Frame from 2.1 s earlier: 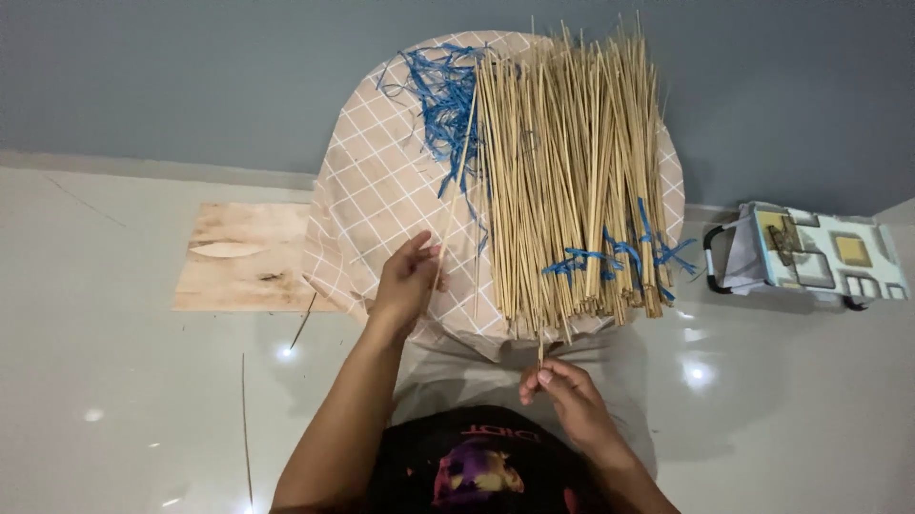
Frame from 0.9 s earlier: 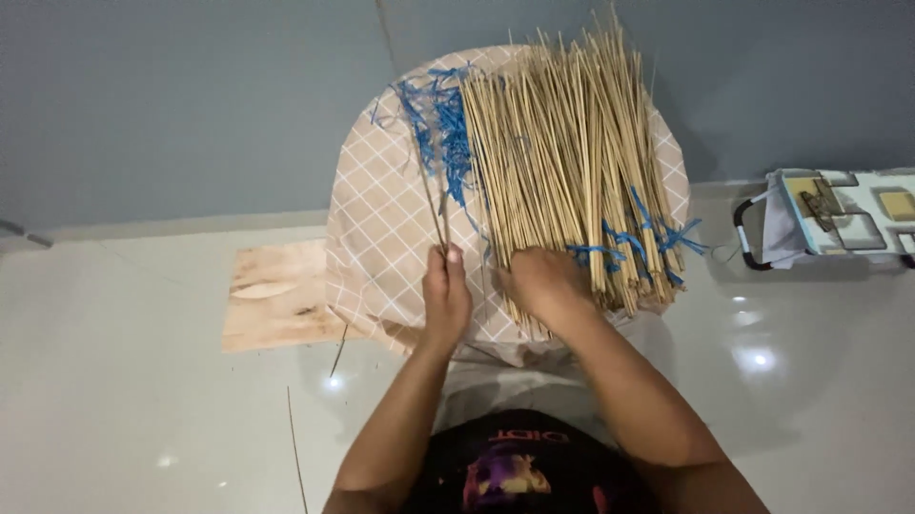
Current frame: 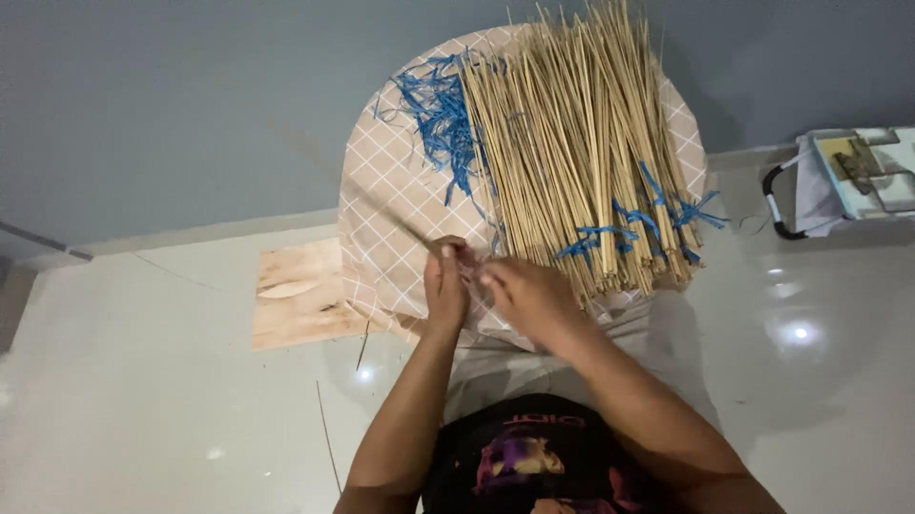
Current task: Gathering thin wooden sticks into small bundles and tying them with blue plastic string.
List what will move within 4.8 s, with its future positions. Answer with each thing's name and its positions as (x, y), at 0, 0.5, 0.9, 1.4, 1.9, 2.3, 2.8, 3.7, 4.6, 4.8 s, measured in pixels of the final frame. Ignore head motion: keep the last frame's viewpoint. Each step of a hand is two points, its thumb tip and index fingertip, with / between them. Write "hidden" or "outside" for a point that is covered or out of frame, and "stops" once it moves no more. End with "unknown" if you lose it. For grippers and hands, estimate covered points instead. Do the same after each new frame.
small bundle of thin wooden sticks: (379, 207) (461, 146) (409, 150) (361, 169) (412, 151) (369, 152) (407, 161) (361, 170) (385, 133) (326, 155)
left hand: (444, 245)/(466, 245) (482, 252)/(492, 258) (480, 266)/(478, 261) (451, 254)/(453, 248) (469, 251)/(466, 274) (459, 249)/(478, 260) (462, 251)/(478, 268) (462, 255)/(466, 235) (467, 245)/(486, 252) (452, 244)/(464, 229)
right hand: (491, 278)/(488, 267) (532, 261)/(542, 266) (491, 275)/(488, 273) (533, 266)/(550, 268) (537, 241)/(535, 238) (481, 274)/(478, 267) (477, 246)/(462, 228) (537, 244)/(549, 249) (485, 278)/(488, 271) (520, 249)/(540, 253)

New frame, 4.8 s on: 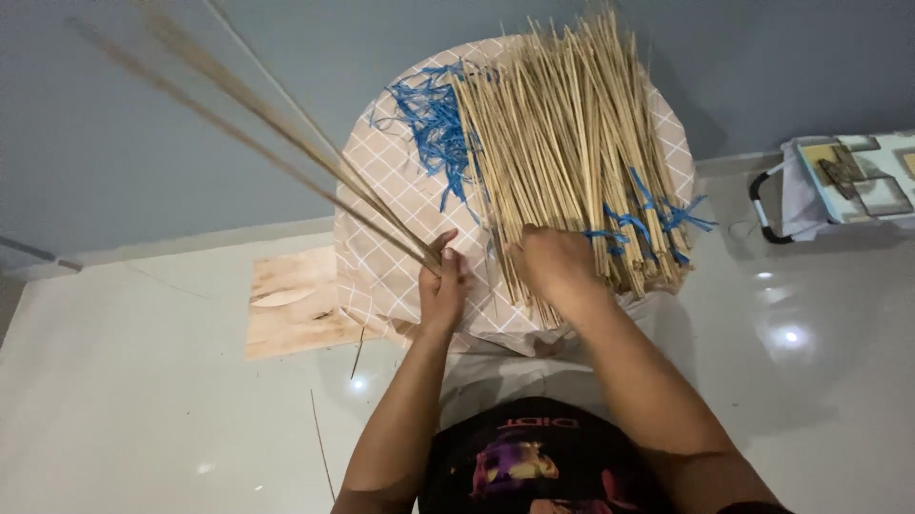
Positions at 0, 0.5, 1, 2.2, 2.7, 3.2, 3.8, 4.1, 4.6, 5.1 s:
small bundle of thin wooden sticks: (322, 164) (395, 149) (329, 178) (377, 143) (367, 156) (274, 213) (367, 153) (355, 158) (313, 193) (324, 169)
left hand: (446, 251)/(458, 236) (464, 254)/(474, 281) (456, 255)/(475, 253) (467, 257)/(468, 275) (450, 251)/(468, 262) (424, 258)/(440, 262) (460, 254)/(469, 256) (458, 254)/(462, 276) (438, 250)/(460, 262) (444, 254)/(458, 274)
right hand: (513, 256)/(532, 259) (537, 243)/(542, 246) (480, 276)/(484, 268) (505, 250)/(500, 241) (505, 257)/(514, 244) (547, 269)/(542, 259) (537, 265)/(539, 262) (528, 252)/(528, 244) (492, 264)/(500, 263) (538, 241)/(542, 240)

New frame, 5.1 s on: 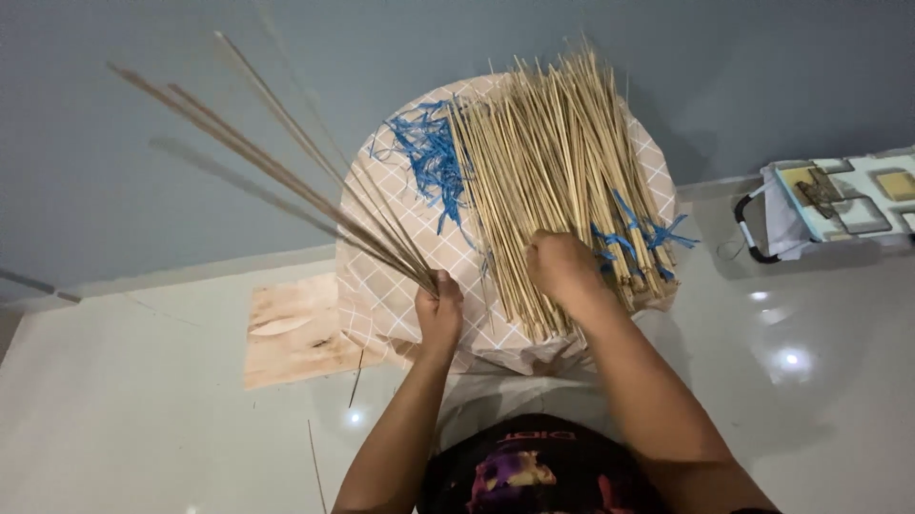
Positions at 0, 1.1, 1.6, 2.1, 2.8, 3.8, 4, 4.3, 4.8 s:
small bundle of thin wooden sticks: (326, 193) (395, 175) (378, 174) (394, 172) (292, 216) (377, 164) (379, 166) (379, 164) (262, 184)
left hand: (441, 270)/(455, 289) (464, 274)/(477, 277) (455, 268)/(456, 269) (467, 276)/(463, 280) (430, 271)/(441, 275) (458, 283)/(458, 294) (464, 281)/(463, 294) (450, 278)/(459, 284) (378, 260)/(403, 285)
right hand: (530, 256)/(534, 254) (490, 274)/(490, 266) (517, 264)/(517, 275) (466, 297)/(468, 300) (493, 276)/(506, 279) (462, 295)/(466, 296) (461, 301)/(467, 306) (459, 306)/(460, 292) (455, 330)/(463, 303)

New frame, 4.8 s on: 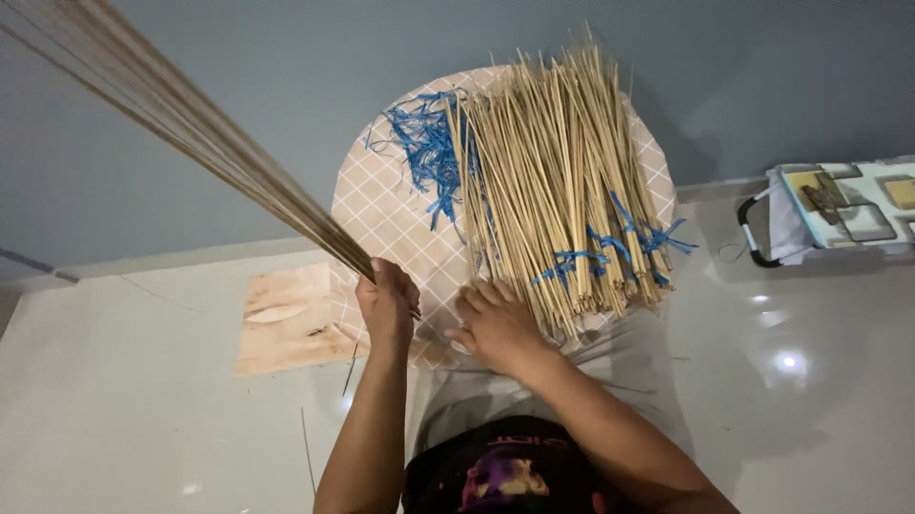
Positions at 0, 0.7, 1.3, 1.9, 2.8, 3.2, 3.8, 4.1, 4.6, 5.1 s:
small bundle of thin wooden sticks: (250, 174) (541, 227) (640, 187) (426, 177) (277, 304) (263, 277) (368, 338) (363, 361) (359, 347) (364, 340)
left hand: (372, 257)/(396, 283) (482, 306)/(471, 297) (520, 345)/(509, 333) (498, 310)/(469, 260) (410, 277)/(437, 319) (399, 297)/(420, 341) (488, 331)/(478, 302) (466, 323)/(466, 318) (455, 285)/(453, 288) (452, 285)/(452, 287)
right hand: (449, 330)/(458, 302) (464, 307)/(472, 263) (555, 258)/(543, 293) (506, 296)/(517, 309) (533, 275)/(500, 279) (483, 342)/(488, 371) (509, 325)/(501, 324) (478, 310)/(498, 311) (469, 153)/(455, 146) (452, 118)/(450, 116)

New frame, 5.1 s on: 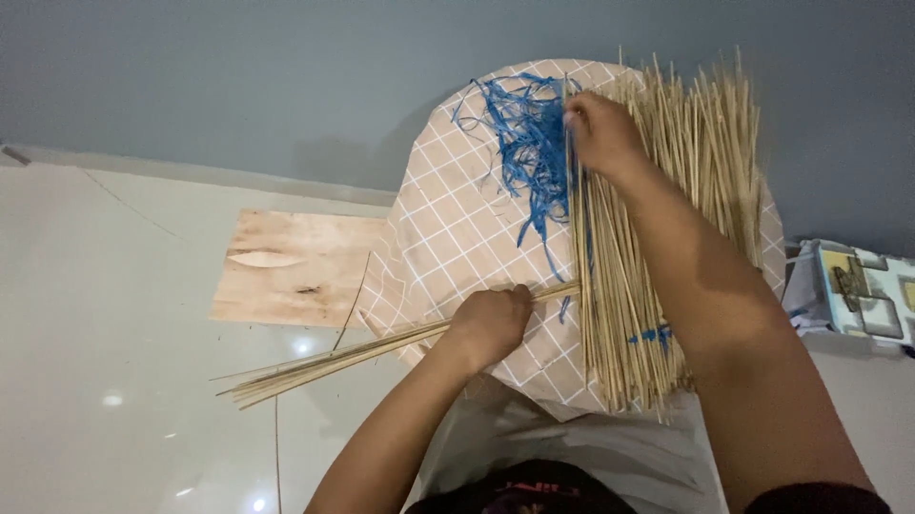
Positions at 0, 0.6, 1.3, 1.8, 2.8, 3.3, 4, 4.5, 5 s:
small bundle of thin wooden sticks: (405, 340) (404, 347) (532, 384) (556, 424) (543, 437) (514, 453) (501, 444) (492, 424) (450, 344)
piece of blue plastic string: (566, 117) (642, 149) (652, 345) (658, 381) (655, 416) (703, 504) (681, 485) (624, 399) (606, 415)
left hand: (523, 309)/(516, 307) (523, 313)/(510, 312) (682, 400)/(686, 346) (656, 400)/(707, 355) (649, 435)/(699, 390) (706, 513)/(703, 491) (668, 491)/(660, 482) (620, 404)/(602, 421) (592, 358)/(584, 359)
right hand: (571, 118)/(567, 114) (659, 160)/(654, 139) (672, 349)/(677, 304) (660, 398)/(648, 370) (644, 420)/(626, 414) (736, 479)/(712, 470) (697, 454)/(684, 458) (642, 439)/(637, 419) (608, 429)/(610, 427)

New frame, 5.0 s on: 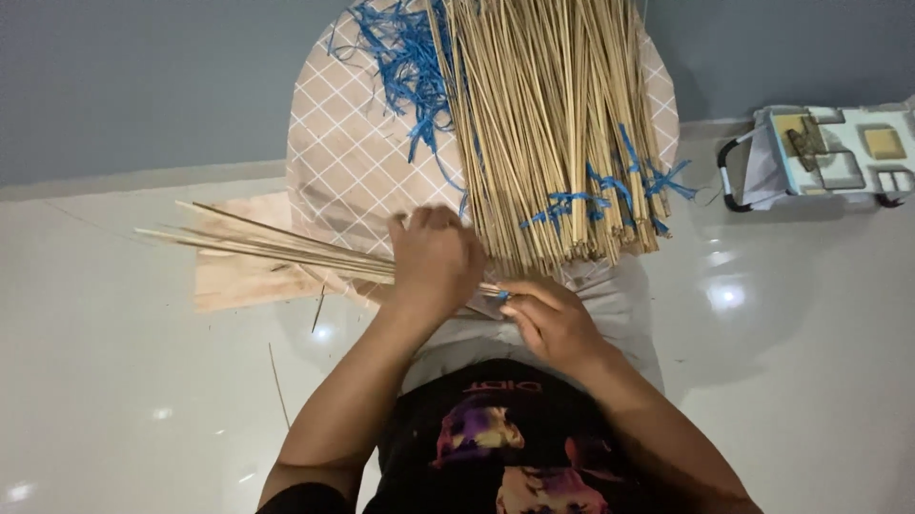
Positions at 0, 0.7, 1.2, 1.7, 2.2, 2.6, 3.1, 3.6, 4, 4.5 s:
small bundle of thin wooden sticks: (343, 261) (503, 156) (459, 195) (464, 197) (463, 209) (459, 206) (463, 213) (470, 215) (470, 210) (461, 211)
piece of blue plastic string: (499, 294) (552, 279) (507, 267) (502, 275) (502, 274) (502, 279) (488, 320) (498, 313) (497, 312) hidden
left hand: (475, 245)/(470, 249) (535, 295)/(542, 269) (519, 290)/(514, 279) (495, 283)/(499, 271) (499, 294)/(500, 282) (498, 294)/(501, 287) (485, 305)/(466, 287) (499, 318)/(492, 317) (490, 309)/(496, 290) (487, 306)/(488, 295)
right hand: (505, 306)/(509, 305) (540, 285)/(539, 297) (578, 293)/(517, 280) (507, 278)/(508, 271) (513, 276)/(512, 261) (506, 291)/(505, 269) (500, 308)/(490, 309) (512, 312)/(501, 292) (514, 301)/(498, 296) (503, 299)/(493, 302)

